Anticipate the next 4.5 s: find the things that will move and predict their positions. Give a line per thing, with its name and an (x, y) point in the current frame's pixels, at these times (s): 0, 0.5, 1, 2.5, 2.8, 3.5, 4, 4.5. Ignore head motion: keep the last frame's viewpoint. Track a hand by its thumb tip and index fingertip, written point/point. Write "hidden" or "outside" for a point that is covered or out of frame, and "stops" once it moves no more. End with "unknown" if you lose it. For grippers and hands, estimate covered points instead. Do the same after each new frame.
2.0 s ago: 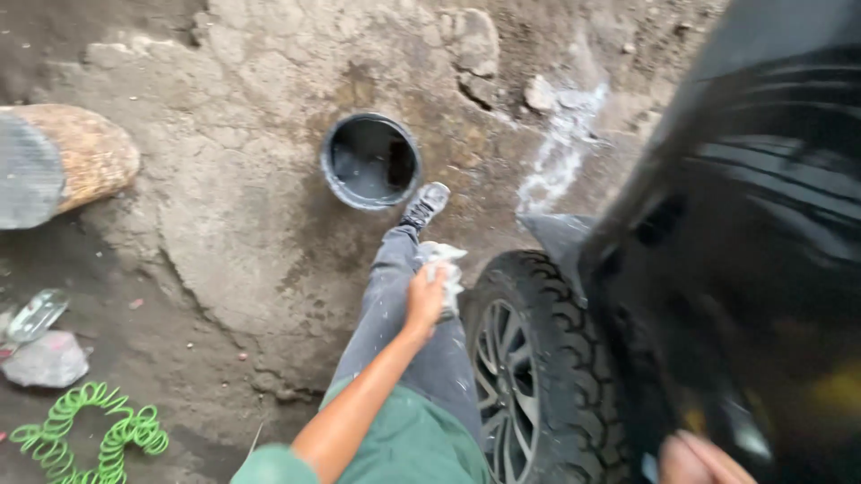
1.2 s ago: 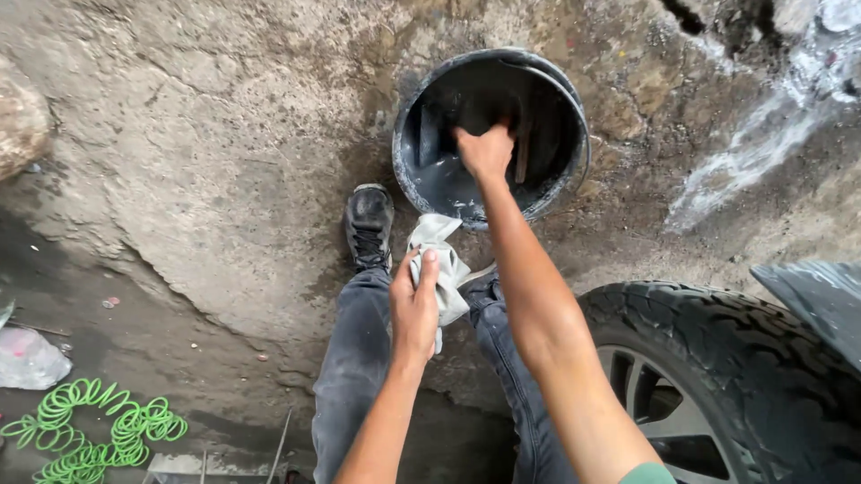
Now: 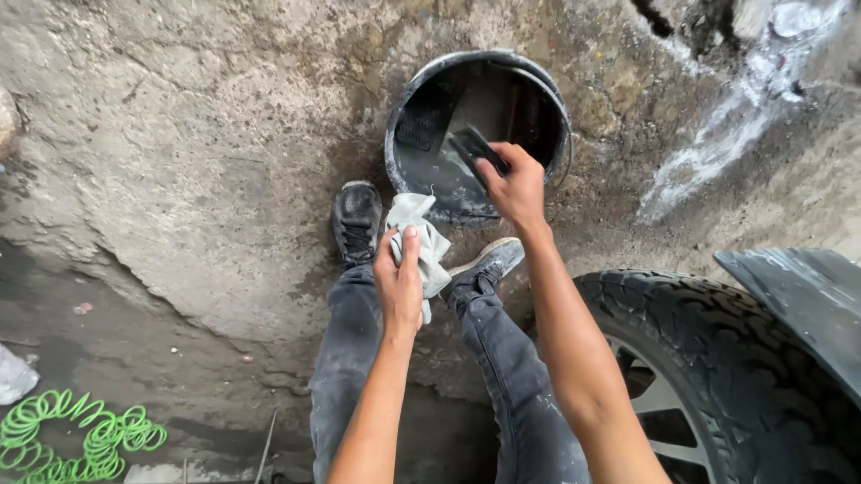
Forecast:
white cloth rag: (418, 246) (454, 269) (451, 267) (452, 271) (442, 311) outside outside outside
dark sandpaper sheet: (478, 152) (462, 222) (456, 215) hidden (531, 231) outside outside outside
brown rectangular sanding block: (523, 136) (523, 136) (526, 210) hidden (536, 231) outside outside outside
left hand: (413, 232)/(416, 228) (457, 233)/(446, 239) (454, 232)/(444, 236) (484, 267)/(450, 239) (452, 293)/(443, 271) outside outside outside
right hand: (477, 166)/(486, 145) (505, 203)/(510, 191) (555, 205)/(540, 182) (483, 167)/(501, 148) (531, 220)/(538, 199) outside outside outside

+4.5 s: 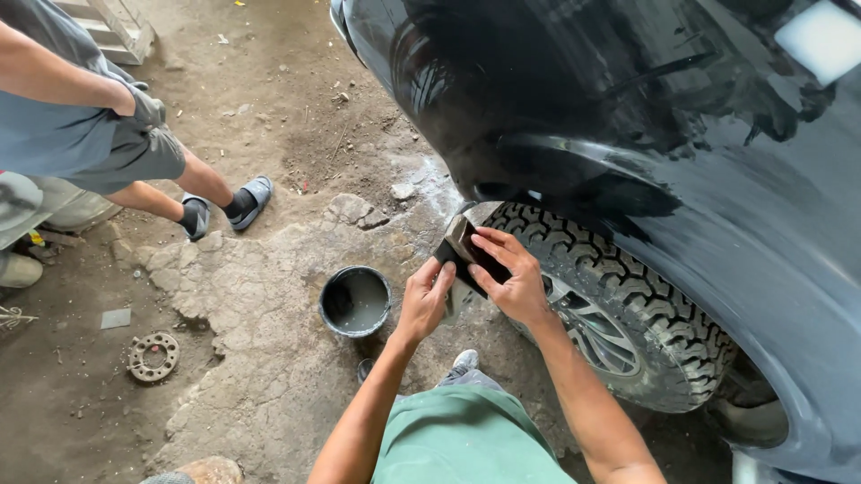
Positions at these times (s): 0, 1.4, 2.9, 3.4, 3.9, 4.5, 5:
white cloth rag: (456, 296) (425, 251) (382, 305) (379, 297) (376, 289) (400, 261) (407, 307)
dark sandpaper sheet: (468, 258) outside outside outside outside outside outside
brown rectangular sanding block: (476, 250) outside outside outside outside outside outside
left hand: (451, 265)/(456, 255) (442, 245)/(421, 236) (376, 282)/(377, 300) unknown
right hand: (474, 268)/(474, 236) outside outside outside outside outside outside

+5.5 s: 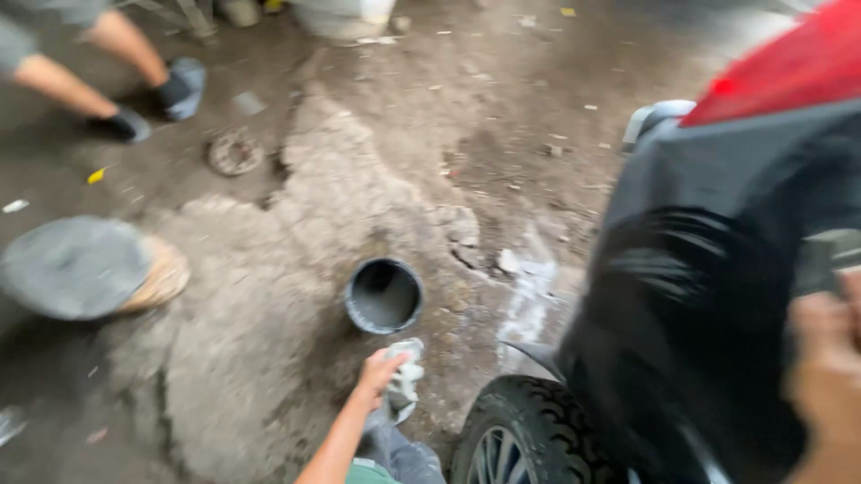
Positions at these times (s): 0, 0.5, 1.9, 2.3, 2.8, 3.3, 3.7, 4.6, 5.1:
white cloth rag: (404, 372) (405, 345) (364, 293) (365, 313) (465, 316) outside outside outside outside
dark sandpaper sheet: (611, 375) (420, 326) (449, 354) (508, 418) outside outside outside outside outside
brown rectangular sanding block: (611, 368) (421, 320) (452, 349) (511, 415) outside outside outside outside outside
left hand: (404, 354)/(405, 351) (409, 320)/(416, 317) (375, 294)/(363, 290) (386, 305)/(349, 289) (492, 311)/(487, 308) outside outside outside outside

